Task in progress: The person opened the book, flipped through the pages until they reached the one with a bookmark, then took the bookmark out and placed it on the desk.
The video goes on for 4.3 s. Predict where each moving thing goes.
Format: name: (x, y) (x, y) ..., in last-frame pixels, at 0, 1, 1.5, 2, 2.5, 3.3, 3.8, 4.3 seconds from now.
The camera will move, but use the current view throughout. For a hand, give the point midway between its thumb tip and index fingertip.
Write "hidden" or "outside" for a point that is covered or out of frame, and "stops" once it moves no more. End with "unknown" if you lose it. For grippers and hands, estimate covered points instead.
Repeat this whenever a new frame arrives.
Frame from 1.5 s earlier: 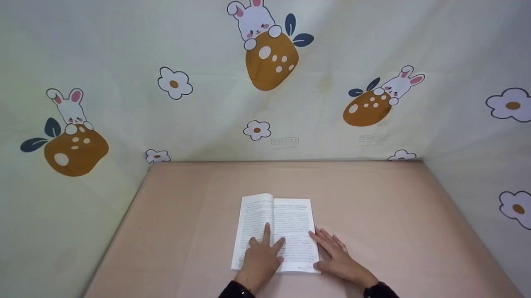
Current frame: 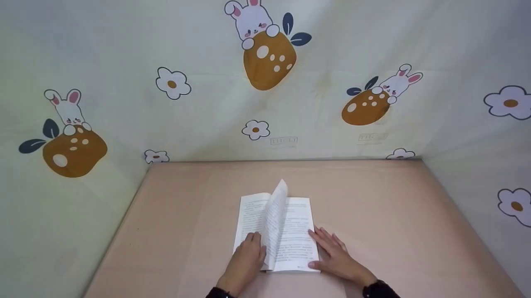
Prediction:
left hand: (260, 244) (246, 249) (244, 241) (238, 242) (235, 248) (260, 245) (270, 243) (276, 248)

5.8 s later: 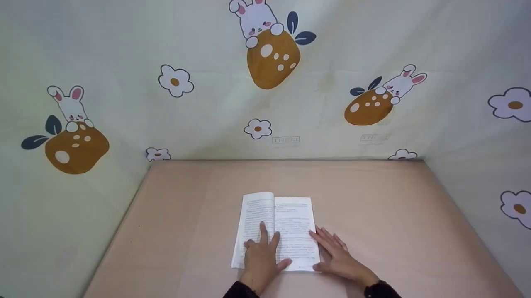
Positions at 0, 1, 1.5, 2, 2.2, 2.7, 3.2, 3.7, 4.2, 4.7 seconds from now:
left hand: (281, 250) (283, 253) (283, 255) (277, 251) (273, 246) (262, 248) (251, 251) (244, 247) (245, 242) (245, 249)

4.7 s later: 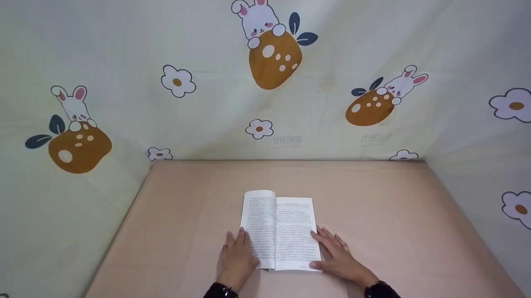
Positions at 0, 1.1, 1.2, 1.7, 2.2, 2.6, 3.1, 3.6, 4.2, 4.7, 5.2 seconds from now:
left hand: (246, 249) (272, 247) (275, 248) (281, 253) (283, 253) (283, 253) (282, 252) (282, 252) (283, 252) (284, 253) (287, 258)

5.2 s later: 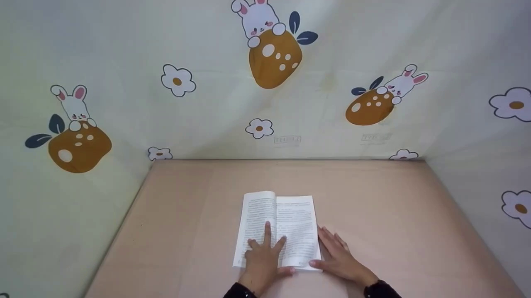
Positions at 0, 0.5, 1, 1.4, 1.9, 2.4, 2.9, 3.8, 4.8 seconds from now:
left hand: (287, 258) (286, 257) (285, 255) (284, 253) (275, 248) (266, 246) (253, 252) (253, 242) (263, 245)

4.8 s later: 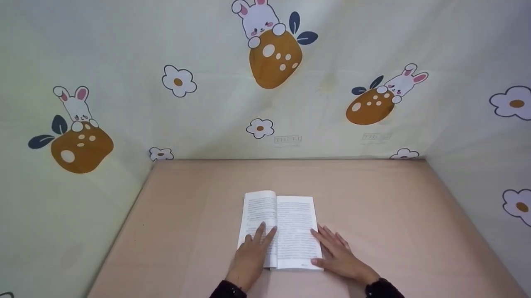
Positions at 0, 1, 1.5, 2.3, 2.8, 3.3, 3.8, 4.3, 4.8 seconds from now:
left hand: (263, 245) (278, 246) (282, 248) (285, 248) (286, 248) (286, 248) (285, 250) stops

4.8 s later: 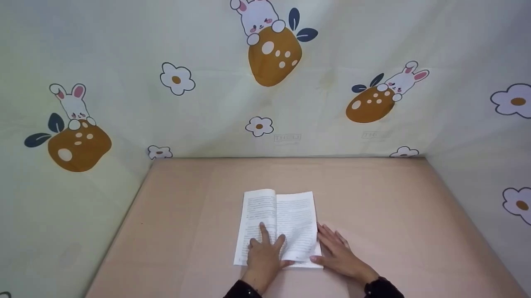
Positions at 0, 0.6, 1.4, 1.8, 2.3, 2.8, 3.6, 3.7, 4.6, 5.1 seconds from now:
left hand: (285, 252) (275, 246) (261, 249) (256, 245) (257, 237) (243, 247) (253, 239) (260, 241) (274, 243) (274, 243)

